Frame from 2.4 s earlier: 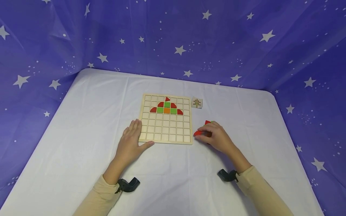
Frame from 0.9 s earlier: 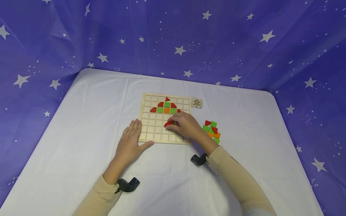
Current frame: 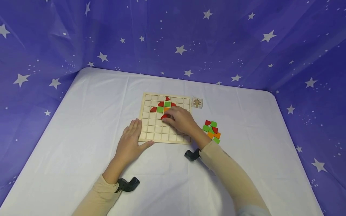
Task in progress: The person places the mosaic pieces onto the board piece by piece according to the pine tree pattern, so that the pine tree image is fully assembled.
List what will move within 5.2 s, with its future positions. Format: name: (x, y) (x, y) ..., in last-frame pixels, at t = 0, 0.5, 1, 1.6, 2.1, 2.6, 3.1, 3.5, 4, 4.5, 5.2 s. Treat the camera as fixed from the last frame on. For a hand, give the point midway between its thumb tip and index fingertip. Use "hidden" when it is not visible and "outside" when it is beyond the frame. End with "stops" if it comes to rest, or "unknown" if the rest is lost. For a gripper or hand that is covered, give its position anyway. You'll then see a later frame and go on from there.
red quarter-circle tile: (215, 130) (215, 130) (215, 130) (215, 130) (215, 130) hidden hidden hidden (216, 129) (216, 128) (222, 130)
right hand: (162, 118) (157, 116) (157, 116) (157, 116) (161, 114) (193, 116) (214, 123) (214, 125) (214, 131) stops

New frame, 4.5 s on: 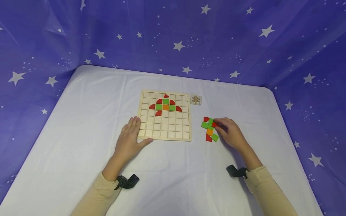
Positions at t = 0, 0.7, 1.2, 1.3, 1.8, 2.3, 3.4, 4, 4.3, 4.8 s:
green square tile: (211, 121) (213, 120) (214, 120) (214, 120) (213, 120) (213, 119) (215, 115) (182, 115) (169, 115) (166, 114)
red quarter-circle tile: (215, 125) (221, 127) (221, 124) stops
right hand: (215, 124) (214, 127) (214, 123) (214, 123) (215, 121) (216, 120) (215, 118) (181, 116) (168, 118) (164, 116)

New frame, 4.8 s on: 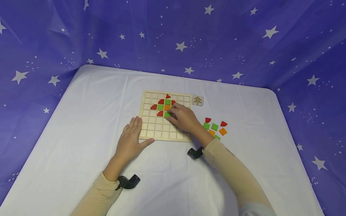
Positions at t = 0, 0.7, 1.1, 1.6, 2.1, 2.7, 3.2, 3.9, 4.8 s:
red quarter-circle tile: (208, 120) (208, 120) (208, 120) (208, 120) (213, 117) (213, 119) (212, 119) (209, 117) (190, 114)
right hand: (166, 116) (165, 116) (165, 116) (176, 112) (208, 116) (209, 119) (209, 120) (207, 119) (187, 116)

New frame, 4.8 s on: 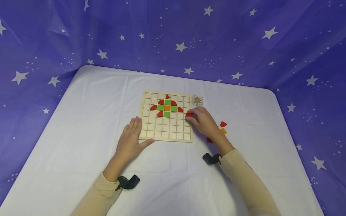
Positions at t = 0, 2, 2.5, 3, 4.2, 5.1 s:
red quarter-circle tile: (189, 115) (173, 114) stops
right hand: (186, 116) (171, 117) stops

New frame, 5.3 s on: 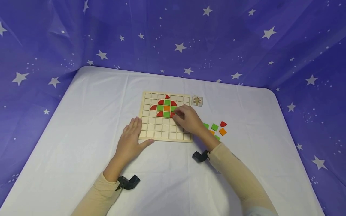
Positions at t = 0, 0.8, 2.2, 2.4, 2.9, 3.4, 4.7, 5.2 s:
red quarter-circle tile: (223, 124) (224, 124) (225, 121) (226, 122) (205, 119) (170, 123) (153, 123) (151, 121)
right hand: (173, 115) (223, 122) (224, 122) (224, 122) (202, 122) (167, 127) (150, 124) (150, 121)

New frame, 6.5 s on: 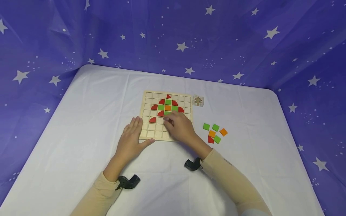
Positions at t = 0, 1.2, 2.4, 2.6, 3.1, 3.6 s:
green square tile: (206, 127) (205, 126) (180, 121) (171, 122) (162, 122) (160, 121)
right hand: (163, 121) (203, 127) (178, 122) (169, 123) (159, 123) (157, 123)

